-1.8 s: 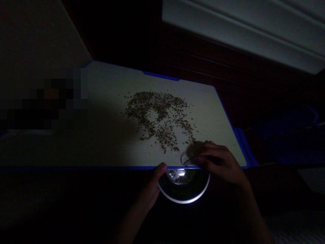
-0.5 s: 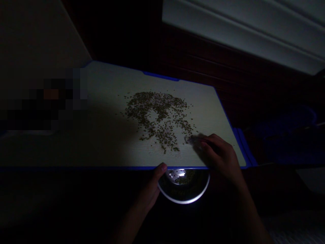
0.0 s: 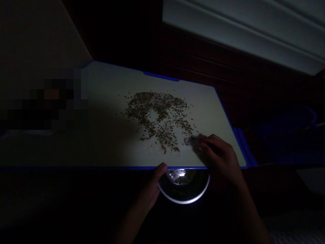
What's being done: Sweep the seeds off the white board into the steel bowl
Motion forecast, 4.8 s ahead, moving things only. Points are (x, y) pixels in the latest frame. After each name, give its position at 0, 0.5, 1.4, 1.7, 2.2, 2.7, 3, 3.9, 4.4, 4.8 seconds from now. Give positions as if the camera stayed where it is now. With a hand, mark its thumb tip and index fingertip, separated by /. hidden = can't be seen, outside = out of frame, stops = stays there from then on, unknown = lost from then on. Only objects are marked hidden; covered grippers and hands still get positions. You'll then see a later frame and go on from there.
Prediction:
small clear plastic scraper: (192, 141) (192, 144) (190, 151) (190, 154) (189, 158) (189, 150) (188, 154) (191, 149) (203, 141) (206, 139)
right hand: (201, 146)/(197, 145) (200, 148)/(197, 147) (199, 154)/(194, 155) (198, 157)/(195, 158) (199, 161)/(196, 163) (197, 155)/(193, 154) (197, 158)/(193, 158) (202, 151)/(200, 153) (210, 143)/(208, 145) (213, 140)/(211, 141)

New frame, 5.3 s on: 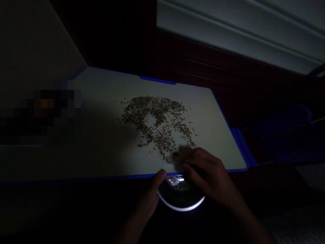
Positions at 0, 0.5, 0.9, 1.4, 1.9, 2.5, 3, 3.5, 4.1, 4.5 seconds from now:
steel bowl: (181, 192) (184, 192) (174, 196) (171, 198) (173, 199) (171, 199) (171, 196) stops
small clear plastic scraper: (174, 159) (170, 122) (158, 129) (159, 145) (161, 153) (177, 155) (185, 157) (180, 166) (185, 153) (182, 148)
left hand: (167, 170)/(169, 163) (164, 169)/(161, 158) (152, 173)/(153, 163) (146, 173)/(146, 162) (145, 174)/(147, 162) (146, 174)/(149, 166) (147, 169)/(151, 169) unknown
right hand: (187, 167)/(180, 166) (176, 125)/(171, 121) (167, 129)/(156, 128) (173, 144)/(162, 142) (174, 157)/(164, 153) (190, 157)/(180, 151) (195, 161)/(190, 154) (190, 169)/(182, 161) (194, 151)/(192, 149) (190, 150)/(189, 147)

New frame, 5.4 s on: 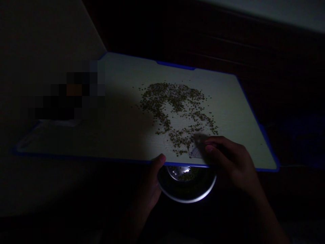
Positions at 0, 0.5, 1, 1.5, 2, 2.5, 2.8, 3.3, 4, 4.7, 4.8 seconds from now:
small clear plastic scraper: (197, 150) (196, 156) (202, 145) (198, 149) (197, 155) (194, 154) (189, 157) (192, 160) (201, 145) (195, 152) (195, 152)
right hand: (207, 147)/(203, 146) (205, 153)/(202, 150) (212, 142)/(209, 139) (208, 146)/(205, 145) (206, 153)/(203, 151) (202, 154)/(199, 148) (197, 157)/(192, 149) (200, 159)/(195, 154) (208, 147)/(205, 144) (204, 153)/(202, 148) (205, 152)/(203, 148)

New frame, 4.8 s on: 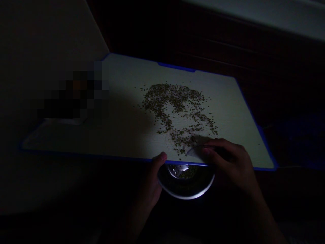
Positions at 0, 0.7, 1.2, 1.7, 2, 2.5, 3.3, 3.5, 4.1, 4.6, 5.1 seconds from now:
small clear plastic scraper: (194, 151) (193, 158) (189, 154) (190, 159) (195, 140) (190, 145) (190, 149) (190, 149) (192, 147) (190, 152) (189, 154)
right hand: (204, 151)/(202, 148) (201, 157)/(198, 153) (199, 155)/(195, 150) (200, 158)/(195, 152) (204, 140)/(201, 137) (199, 145)/(197, 141) (198, 147)/(195, 145) (198, 148)/(196, 146) (199, 148)/(198, 144) (198, 152)/(195, 148) (197, 153)/(194, 150)

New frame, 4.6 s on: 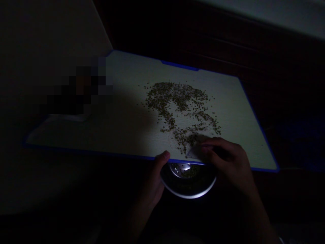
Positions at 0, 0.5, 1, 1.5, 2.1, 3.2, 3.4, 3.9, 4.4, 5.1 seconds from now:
small clear plastic scraper: (194, 151) (193, 153) (194, 150) (196, 145) (193, 147) (194, 146) (194, 148) (193, 152) (192, 155) (193, 147)

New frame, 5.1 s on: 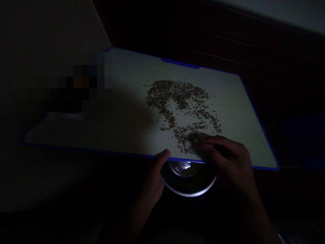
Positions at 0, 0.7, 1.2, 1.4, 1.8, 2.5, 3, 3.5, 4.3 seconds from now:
small clear plastic scraper: (193, 145) (193, 152) (193, 148) (196, 143) (194, 146) (194, 153) (192, 151) (192, 154) (192, 145)

